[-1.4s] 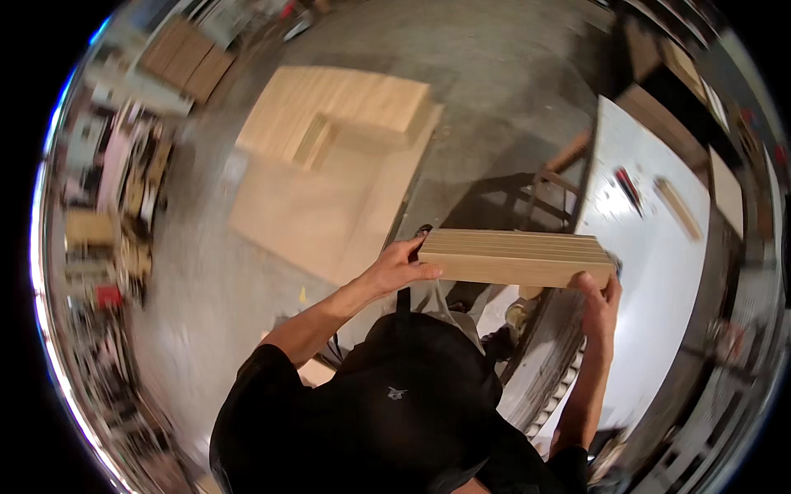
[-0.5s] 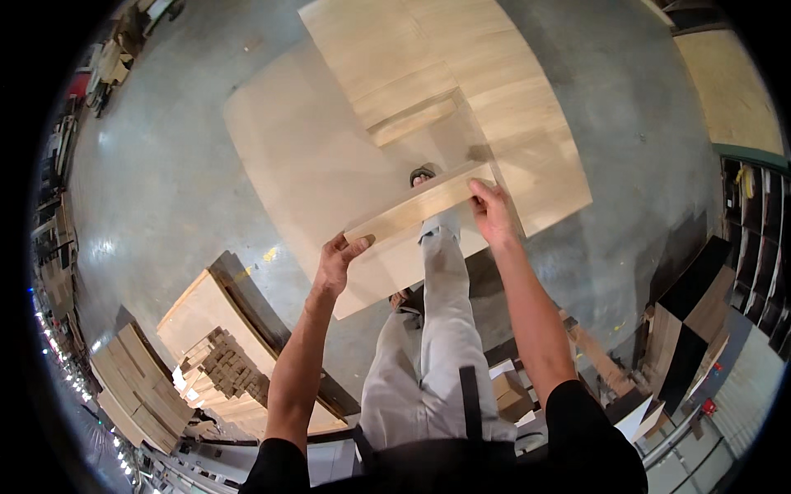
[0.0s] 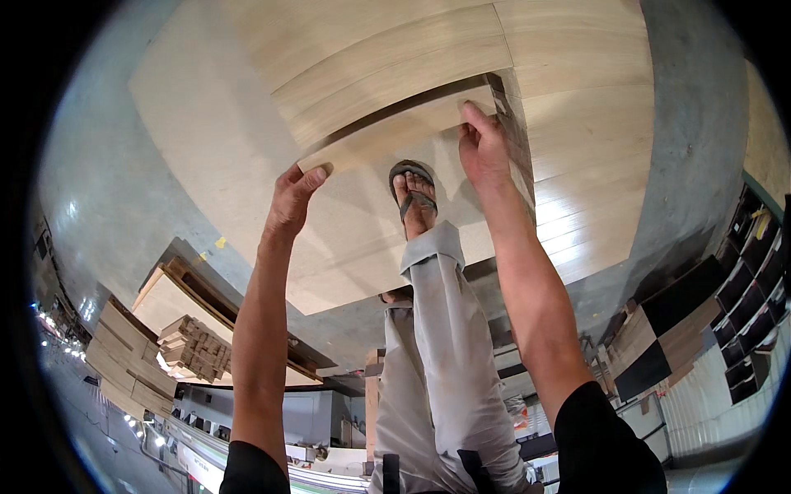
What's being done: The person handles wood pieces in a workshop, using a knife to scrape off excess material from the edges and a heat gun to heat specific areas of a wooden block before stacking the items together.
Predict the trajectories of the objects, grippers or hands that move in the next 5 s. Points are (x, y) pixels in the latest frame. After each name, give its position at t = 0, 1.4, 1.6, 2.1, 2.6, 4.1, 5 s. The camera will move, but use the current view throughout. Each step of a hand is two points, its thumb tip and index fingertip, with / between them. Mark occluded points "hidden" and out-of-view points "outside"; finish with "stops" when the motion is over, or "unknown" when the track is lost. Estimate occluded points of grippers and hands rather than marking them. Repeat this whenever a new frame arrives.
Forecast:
bundle of light wooden boards: (398, 131) outside stops
left hand: (323, 170)/(325, 156) (355, 182)/(320, 176) (383, 291)/(367, 272) (337, 394)/(336, 381) (374, 462)/(370, 451) (423, 468)/(426, 465) (409, 478)/(412, 473)
right hand: (469, 109)/(482, 106) (467, 111)/(444, 125) (503, 182)/(491, 176) (464, 245)/(470, 256) (266, 386)/(271, 384) (355, 444)/(355, 438) (360, 469)/(359, 461)

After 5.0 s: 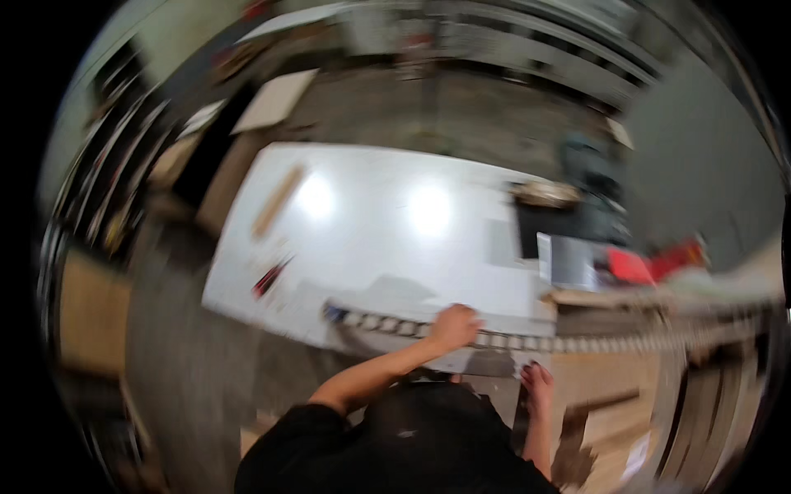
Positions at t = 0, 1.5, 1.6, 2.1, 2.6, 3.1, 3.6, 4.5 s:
left hand: (480, 322)/(473, 317) (495, 318)/(489, 314) (523, 317)/(519, 309) (589, 360)/(592, 345) (596, 381)/(596, 372) (592, 394)/(598, 382) (576, 407)/(588, 392) (568, 408)/(580, 396)
right hand: (534, 365)/(531, 361) (498, 361)/(490, 362) (478, 364)/(469, 365) (454, 350)/(430, 374) (447, 345)/(422, 373) (446, 348)/(418, 371) (428, 352)/(403, 374) (437, 332)/(409, 358)

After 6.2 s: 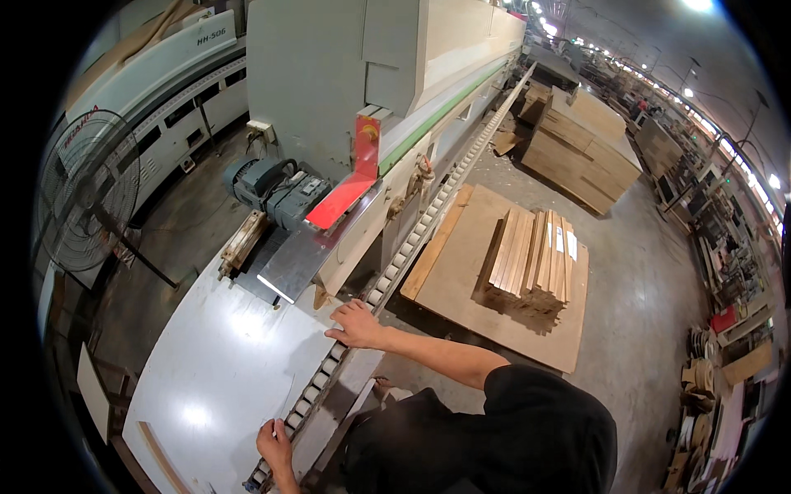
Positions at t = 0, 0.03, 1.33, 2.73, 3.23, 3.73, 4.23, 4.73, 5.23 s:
left hand: (278, 422)/(273, 421) (278, 422)/(274, 422) (284, 414)/(284, 426) (304, 403)/(302, 411) (297, 420)/(288, 422) outside outside outside outside
right hand: (327, 332)/(333, 320) (329, 334)/(336, 323) (335, 332)/(344, 330) (353, 310)/(359, 310) (347, 306)/(354, 306) (351, 308)/(360, 307) (316, 369)/(325, 364) (263, 417)/(267, 402) (208, 482)/(200, 460)

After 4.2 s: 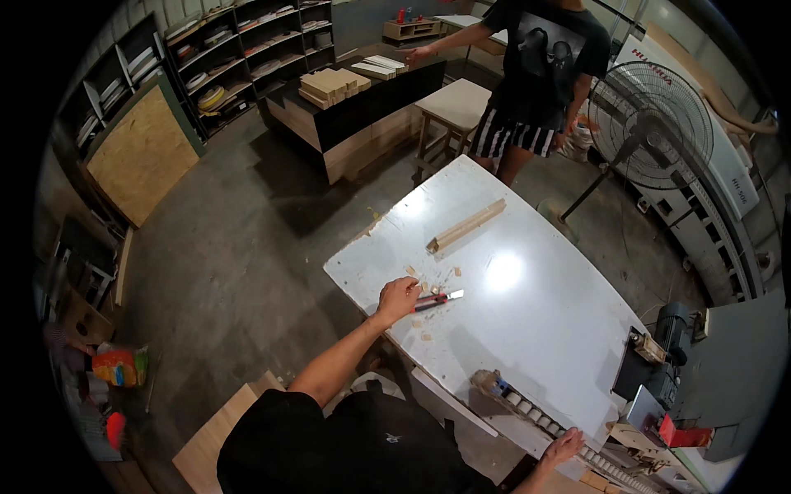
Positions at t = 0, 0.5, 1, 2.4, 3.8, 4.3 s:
wooden strip with white-patched edge: (468, 227) (468, 227) (468, 227) (419, 269) (374, 182) (362, 158)
curled strip of edge banding: hidden hidden hidden hidden (346, 217) (432, 358)
left hand: (420, 290)/(417, 287) (384, 301)/(384, 298) (309, 341)/(312, 346) (404, 289)/(421, 279) (316, 84)/(329, 111) (307, 104)/(313, 116)
right hand: (572, 431)/(569, 434) (545, 387)/(553, 389) (456, 286)/(477, 281) (417, 309)/(408, 311) (346, 221)/(337, 233) (423, 363)/(419, 367)

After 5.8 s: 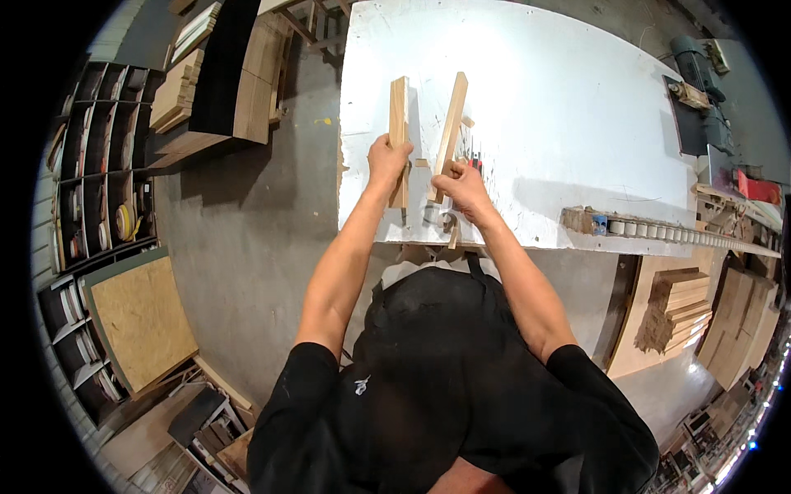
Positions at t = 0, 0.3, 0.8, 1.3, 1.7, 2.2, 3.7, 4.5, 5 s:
wooden strip with white-patched edge: (399, 141) (407, 139) (416, 148) (510, 207) (573, 250) (630, 275) (618, 312) (618, 306) (616, 301)
red and black utility knife: (476, 164) (476, 164) (476, 164) (475, 192) (478, 161) (491, 231) (488, 302) (502, 317) (504, 306)
left hand: (409, 148)/(398, 140) (412, 141)/(413, 137) (415, 147)/(425, 145) (489, 178)/(474, 171) (479, 175)/(481, 150) (501, 214)/(517, 212) (506, 303)/(537, 286) (497, 321)/(533, 304) (492, 313)/(528, 298)
right hand: (436, 180)/(443, 173) (437, 183)/(440, 182) (424, 197)/(421, 197) (494, 241)/(483, 230) (526, 274)/(542, 259) (600, 282)/(607, 265) (602, 314)/(615, 299) (610, 311)/(614, 294) (610, 310)/(609, 290)

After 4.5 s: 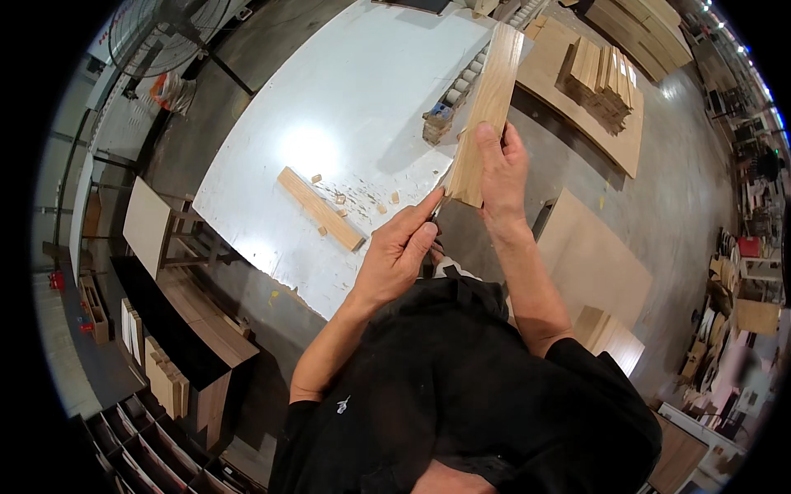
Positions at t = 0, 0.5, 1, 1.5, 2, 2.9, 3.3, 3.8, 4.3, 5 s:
wooden strip with white-patched edge: (487, 116) (477, 116) (477, 123) (478, 116) (467, 123) (462, 131) (464, 142) (459, 147) (448, 148) (434, 162)
red and black utility knife: (434, 222) (428, 217) (424, 219) (423, 225) (432, 231) (431, 234) (431, 234) (422, 234) (420, 237) (384, 249)
left hand: (434, 228)/(440, 192) (429, 231)/(435, 195) (426, 234)/(431, 198) (414, 243)/(418, 203) (429, 253)/(430, 209) (428, 256)/(430, 215) (424, 256)/(427, 217) (423, 252)/(423, 216) (423, 251)/(426, 216) (382, 260)/(379, 218)
right hand: (484, 125)/(478, 117) (479, 124)/(469, 121) (478, 130)/(465, 127) (487, 127)/(472, 125) (475, 132)/(458, 132) (471, 137)/(455, 139) (473, 146)/(455, 149) (467, 153)/(450, 151) (453, 156)/(440, 153) (445, 161)/(431, 176)

